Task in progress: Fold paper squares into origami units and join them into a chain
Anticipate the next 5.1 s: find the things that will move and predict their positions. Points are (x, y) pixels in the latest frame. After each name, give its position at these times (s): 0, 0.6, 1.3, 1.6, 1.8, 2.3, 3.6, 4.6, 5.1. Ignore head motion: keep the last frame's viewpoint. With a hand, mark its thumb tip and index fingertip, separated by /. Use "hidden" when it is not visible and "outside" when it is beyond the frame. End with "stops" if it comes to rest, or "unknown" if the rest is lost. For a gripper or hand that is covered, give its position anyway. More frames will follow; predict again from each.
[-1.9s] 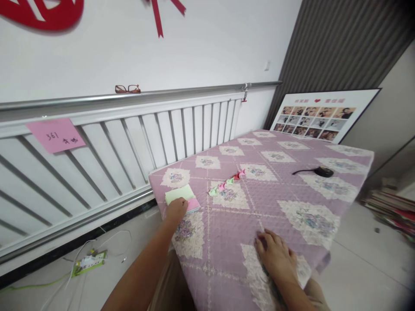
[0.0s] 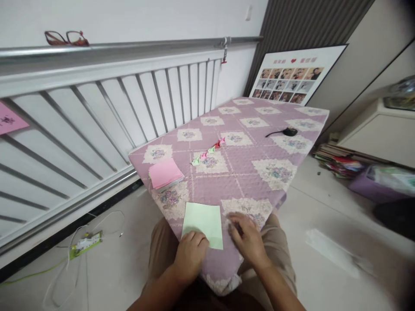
light green paper square: (203, 225) (212, 238) (214, 237) (215, 234) (215, 233) (214, 233) (212, 233) (212, 236) (214, 237)
left hand: (204, 243)/(206, 246) (200, 262)/(201, 239) (194, 244)/(198, 244) (196, 236)/(192, 243) (195, 234)/(192, 238) (219, 275)/(219, 239) (198, 244)/(201, 236) (198, 246)/(200, 248) (195, 244)/(197, 245)
right hand: (234, 225)/(230, 219) (232, 246)/(224, 242) (229, 248)/(229, 245) (231, 239)/(232, 241) (230, 236)/(234, 245) (230, 235)/(236, 245) (214, 242)/(211, 234) (216, 247)/(212, 244) (215, 250)/(215, 251)

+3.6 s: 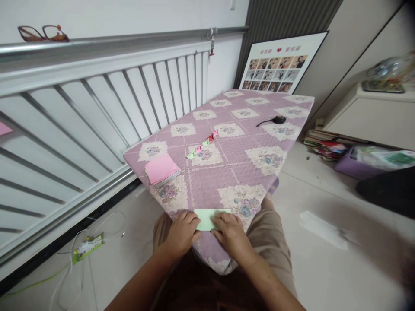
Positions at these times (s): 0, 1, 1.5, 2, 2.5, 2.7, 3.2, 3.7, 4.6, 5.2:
light green paper square: (211, 220) (212, 223) (214, 223) (210, 222) (209, 229) (208, 230) (210, 226) (211, 224) (211, 221) (214, 219)
left hand: (199, 231)/(201, 224) (199, 233)/(201, 235) (196, 232)/(198, 232) (190, 226)/(193, 227) (198, 204)/(201, 205) (203, 205)/(206, 205) (206, 204)/(209, 198) (196, 237)/(200, 236) (193, 228)/(189, 232) (202, 235)/(208, 229)
right hand: (214, 228)/(210, 221) (216, 232)/(212, 230) (215, 235)/(215, 236) (223, 229)/(221, 230) (224, 235)/(218, 228) (222, 241)/(214, 234) (212, 236)/(211, 237) (213, 235)/(212, 237) (212, 226)/(218, 233) (213, 231)/(210, 228)

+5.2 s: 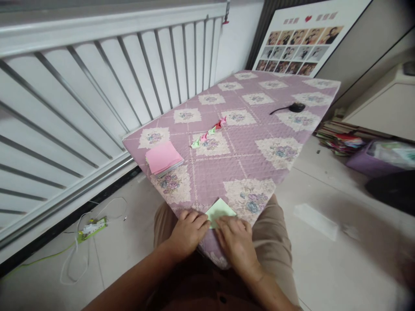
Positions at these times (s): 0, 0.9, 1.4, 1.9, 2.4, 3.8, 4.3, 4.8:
light green paper square: (219, 214) (217, 216) (217, 216) (218, 220) (220, 216) (217, 223) (220, 220) (221, 218)
left hand: (206, 230)/(212, 223) (190, 234)/(197, 226) (214, 233)/(216, 228) (211, 230)/(213, 225) (205, 215)/(209, 216) (220, 212)/(226, 210) (205, 229)/(207, 230) (204, 222)/(202, 226)
right hand: (217, 227)/(215, 222) (222, 237)/(218, 228) (233, 223)/(228, 214) (233, 218)/(229, 210) (240, 211)/(233, 208) (221, 232)/(217, 230) (227, 231)/(225, 231) (226, 224)/(230, 231)

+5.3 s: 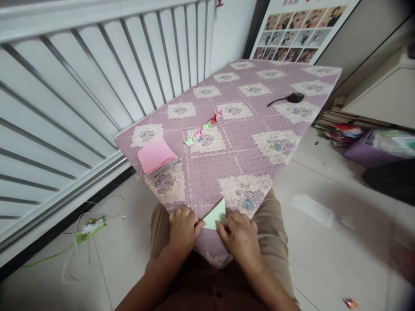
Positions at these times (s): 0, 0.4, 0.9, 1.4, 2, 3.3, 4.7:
light green paper square: (216, 217) (216, 217) (218, 215) (216, 218) (217, 219) (216, 224) (216, 248)
left hand: (201, 222)/(196, 225) (200, 221)/(196, 222) (208, 234)/(215, 227) (189, 238)/(198, 227) (214, 238)/(219, 228) (216, 239)/(221, 239) (206, 245)/(213, 236)
right hand: (220, 222)/(226, 230) (220, 222)/(226, 230) (222, 231)/(217, 223) (228, 240)/(221, 230) (230, 232)/(229, 231) (219, 239)/(228, 219) (220, 270)/(210, 260)

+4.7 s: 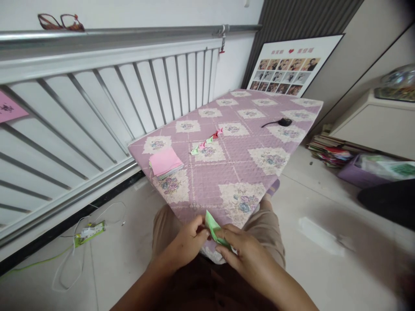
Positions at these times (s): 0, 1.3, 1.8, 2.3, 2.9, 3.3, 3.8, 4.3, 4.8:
light green paper square: (216, 232) (214, 246) (215, 249) (217, 235) (218, 225) (220, 228) (214, 219) (212, 218) (217, 227)
left hand: (207, 231)/(213, 224) (201, 240)/(208, 244) (204, 251)/(206, 255) (206, 236)/(200, 237) (218, 229)/(220, 224) (221, 239)/(223, 231) (216, 232)/(216, 235) (216, 232)/(215, 237) (217, 242)/(217, 246)
right hand: (219, 245)/(211, 238) (225, 256)/(212, 257) (220, 254)/(218, 262) (221, 236)/(223, 246) (222, 228)/(222, 236) (226, 222)/(229, 231) (231, 220)/(231, 214) (220, 224)/(223, 234) (216, 225)/(217, 227)

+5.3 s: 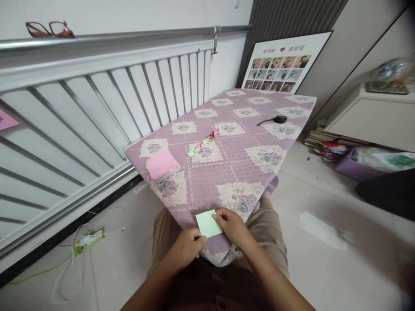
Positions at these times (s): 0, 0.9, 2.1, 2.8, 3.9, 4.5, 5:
light green paper square: (209, 224) (214, 216) stops
left hand: (206, 239)/(206, 245) (209, 218)/(207, 210) (205, 212)/(204, 214) (204, 216)/(205, 218) (205, 223)/(213, 217) (196, 222)/(204, 214) (210, 220)/(204, 212)
right hand: (214, 214)/(218, 221) (219, 216)/(220, 205) (221, 216)/(221, 218) (221, 222)/(217, 221) (226, 228)/(218, 221) (225, 233)/(218, 223) (219, 219)/(223, 213)

